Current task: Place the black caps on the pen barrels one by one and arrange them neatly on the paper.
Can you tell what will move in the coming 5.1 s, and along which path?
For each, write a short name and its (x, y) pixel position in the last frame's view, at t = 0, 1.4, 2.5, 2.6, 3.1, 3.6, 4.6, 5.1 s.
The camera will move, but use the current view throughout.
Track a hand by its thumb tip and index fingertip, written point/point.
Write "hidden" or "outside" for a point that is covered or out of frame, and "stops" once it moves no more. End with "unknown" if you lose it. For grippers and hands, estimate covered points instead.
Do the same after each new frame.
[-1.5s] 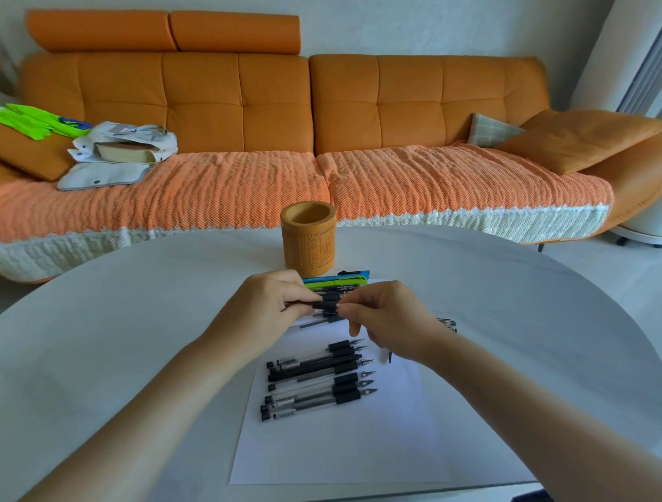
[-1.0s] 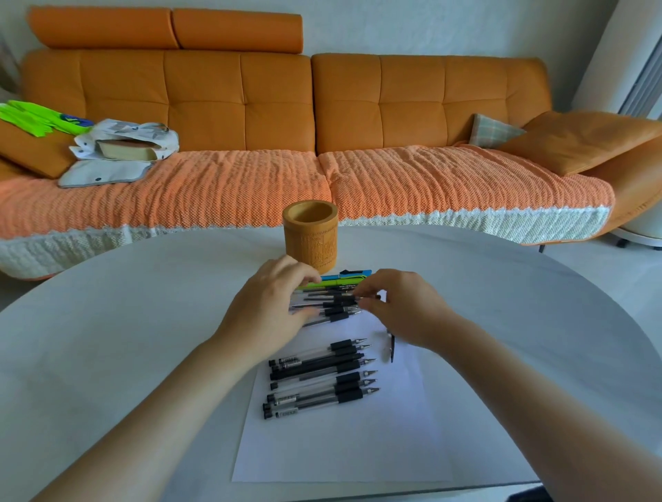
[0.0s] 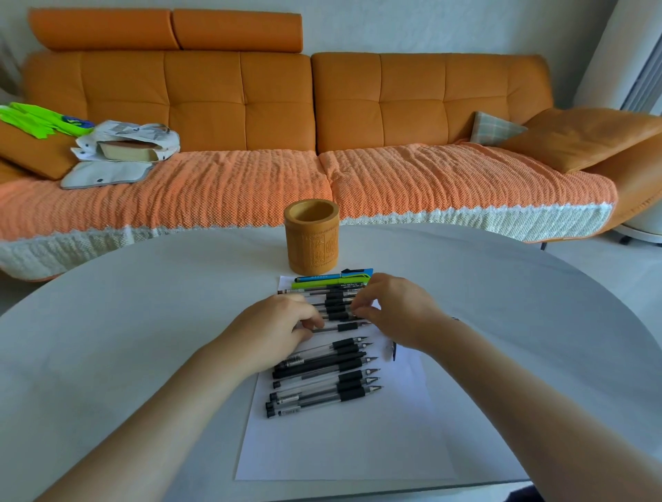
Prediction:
clear pen with black grip: (327, 329) (326, 302) (321, 301) (328, 302) (323, 324) (337, 320) stops
clear pen with black grip: (318, 349) (318, 349) (318, 349) (318, 349) (318, 349) (333, 346) (328, 315) (328, 311)
clear and black pen cap: hidden (376, 299) (355, 298) (354, 299) (353, 322) (358, 318) stops
clear and black pen cap: (393, 351) (393, 351) (393, 351) (393, 351) (393, 351) (393, 351) (389, 350) (378, 310)
left hand: (314, 329)/(327, 321) (319, 298)/(327, 295) (326, 304)/(334, 293) (323, 300)/(336, 293) (318, 323)/(331, 315) (337, 330)/(340, 325) (330, 316)/(333, 314) (324, 312)/(330, 308)
right hand: (355, 304)/(348, 304) (377, 291)/(366, 291) (358, 294)/(354, 310) (356, 295)/(348, 299) (349, 316)/(346, 315) (388, 291)/(377, 294) (386, 341)/(367, 334) (376, 309)/(368, 305)

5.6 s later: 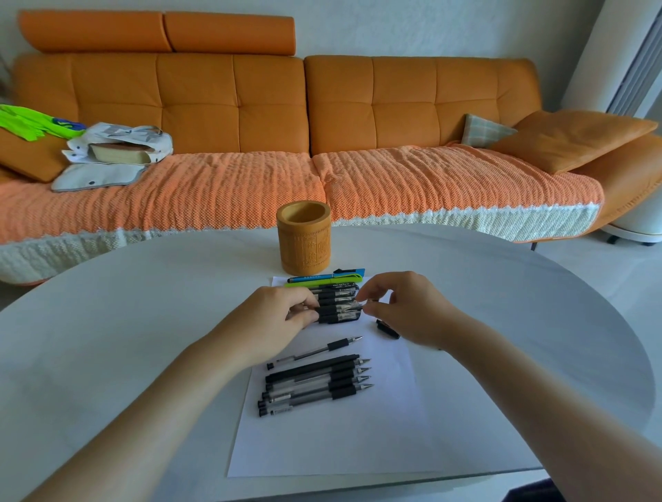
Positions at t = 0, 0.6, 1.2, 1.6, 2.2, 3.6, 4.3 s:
clear pen with black grip: (319, 309) (322, 312) (319, 313) (318, 327) (330, 329) stops
clear pen with black grip: (313, 352) (313, 352) (313, 352) (313, 352) (328, 353) (323, 315) (326, 317)
clear and black pen cap: (363, 303) (347, 310) (343, 311) (345, 325) stops
clear and black pen cap: hidden hidden hidden hidden (401, 327) (374, 305) (355, 314)
left hand: (317, 312)/(322, 308) (313, 310)/(311, 325) (312, 316)/(326, 305) (306, 333)/(315, 325) (332, 340)/(334, 331) (323, 313)/(329, 309) (322, 316)/(321, 334)
right hand: (365, 301)/(358, 299) (350, 308)/(344, 304) (343, 306)/(339, 305) (345, 321)/(349, 318) (397, 296)/(388, 298) (375, 305)/(369, 297) (355, 316)/(350, 312)

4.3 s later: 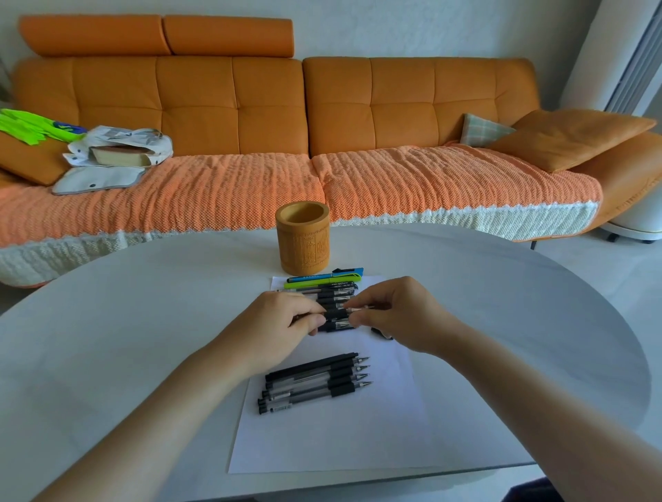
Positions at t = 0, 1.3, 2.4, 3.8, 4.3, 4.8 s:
clear pen with black grip: (324, 315) (331, 335) (318, 335) stops
solid black pen: (312, 365) (312, 365) (316, 300) (316, 316) (324, 325) (301, 323)
solid black pen cap: (381, 333) (381, 333) (363, 300) (342, 312) (339, 324) (334, 321)
clear and black pen cap: (353, 312) (349, 334) stops
left hand: (320, 314)/(319, 332) (332, 341)/(334, 336) (315, 304)/(319, 304) (322, 313)/(332, 310) (320, 325)/(328, 323) (290, 323)/(306, 316)
right hand: (353, 314)/(348, 310) (354, 310)/(352, 308) (367, 295)/(355, 299) (347, 306)/(337, 310) (342, 314)/(348, 338) (340, 349)/(341, 336)

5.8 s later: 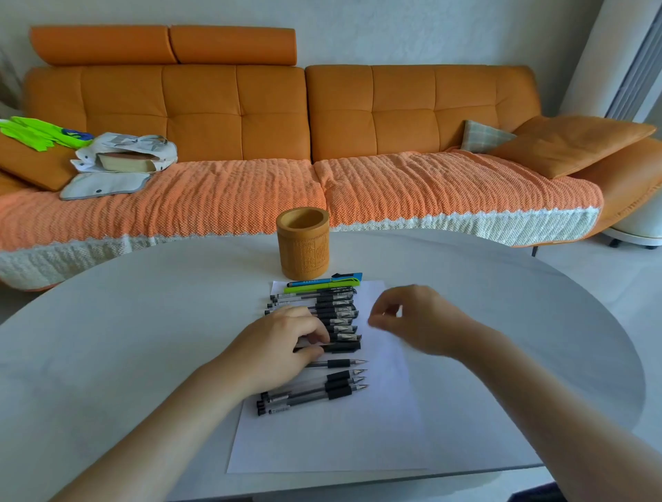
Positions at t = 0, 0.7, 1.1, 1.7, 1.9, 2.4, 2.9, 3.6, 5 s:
clear pen with black grip: (319, 364) (328, 340) (328, 337) (314, 313) (315, 310) (312, 310) (316, 320) (312, 338) (320, 358)
clear pen with black grip: (312, 383) (312, 383) (312, 383) (312, 383) (312, 383) (312, 383) (312, 383) (312, 383) (328, 351)
clear and black pen cap: hidden (398, 323) (380, 318) (346, 302) (350, 298) (346, 306) (343, 318) (337, 336) hidden
left hand: (323, 347)/(328, 339) (330, 349)/(334, 345) (326, 344)/(329, 340) (313, 318)/(315, 315) (312, 315)/(319, 313) (307, 307)/(317, 305) (317, 319)/(329, 314) (316, 336)/(324, 330) (331, 354)/(331, 351)
right hand: (368, 318)/(373, 321) (401, 320)/(385, 318) (377, 324)/(371, 314) (368, 297)/(347, 298) (358, 301)/(343, 301) (356, 299)/(340, 300) (341, 320)/(339, 325) (331, 334)/(332, 332) (397, 301)/(386, 304)

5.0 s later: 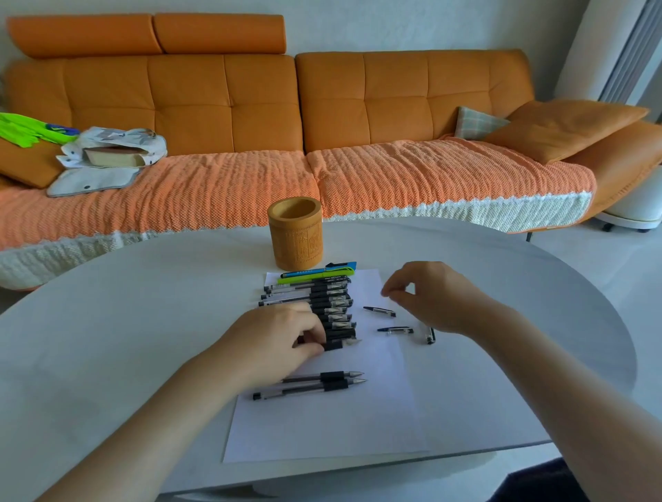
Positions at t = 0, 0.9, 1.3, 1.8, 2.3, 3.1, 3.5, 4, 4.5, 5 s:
clear pen with black grip: (323, 340) (310, 311) (309, 310) (311, 305) (310, 328) (313, 352) stops
clear pen with black grip: (309, 389) (309, 389) (309, 389) (309, 389) (309, 389) (309, 389) (321, 386) (308, 314) (305, 312) (310, 315)
clear and black pen cap: (396, 330) (359, 310) (347, 307) (338, 307) (340, 329) (340, 349) stops
clear and black pen cap: (380, 311) (380, 311) (380, 311) (380, 311) (380, 311) (380, 311) (373, 306) (353, 301) (352, 306) (339, 311)
left hand: (325, 343)/(326, 339) (312, 312)/(319, 307) (315, 312)/(322, 306) (314, 312)/(324, 313) (315, 328)/(332, 319) (322, 371)/(328, 361) (325, 387)/(325, 369) (309, 316)/(316, 315) (305, 310)/(312, 308) (314, 312)/(322, 307)
right hand: (391, 288)/(380, 292) (364, 306)/(361, 310) (351, 303)/(347, 307) (342, 303)/(331, 303) (341, 322)/(335, 321) (376, 299)/(368, 296) (378, 306)/(376, 304) (364, 297)/(346, 302) (363, 296)/(345, 302) (340, 312)/(333, 311)

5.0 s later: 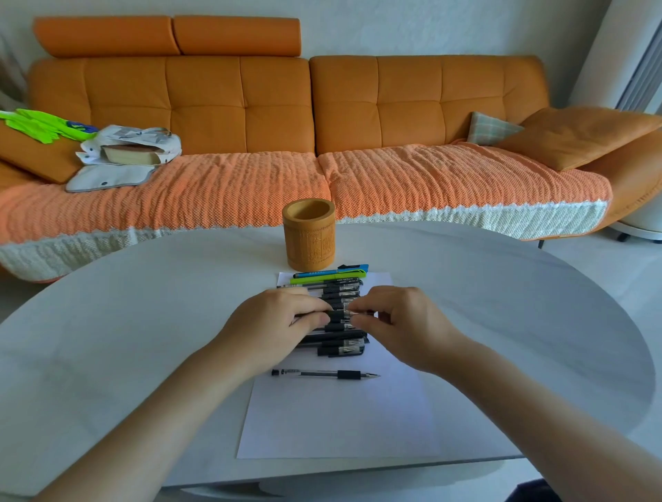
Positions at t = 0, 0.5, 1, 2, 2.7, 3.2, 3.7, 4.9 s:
clear pen with black grip: (324, 374) (324, 374) (324, 374) (369, 345) (311, 316) (315, 321) (317, 327) (304, 373)
clear pen with black grip: (326, 315) (332, 337) (331, 358) (326, 360) (326, 360) (326, 360) (326, 360) hidden
clear and black pen cap: (353, 313) (353, 337) (352, 356) (357, 358) (357, 358) (357, 358) (357, 358) hidden
clear and black pen cap: hidden hidden (443, 328) (419, 318) (364, 305) (350, 314) (348, 324) (348, 365)
left hand: (328, 312)/(335, 308) (327, 335)/(348, 328) (322, 352)/(339, 345) (358, 327)/(368, 327) (321, 314)/(320, 318) (325, 319)/(331, 315) (326, 326)/(337, 317) (318, 367)/(314, 338)
right hand: (354, 313)/(346, 312) (353, 334)/(350, 340) (350, 357)/(351, 350) (428, 324)/(415, 321) (361, 308)/(354, 305) (350, 316)/(341, 309) (350, 317)/(342, 326) (340, 371)/(334, 340)

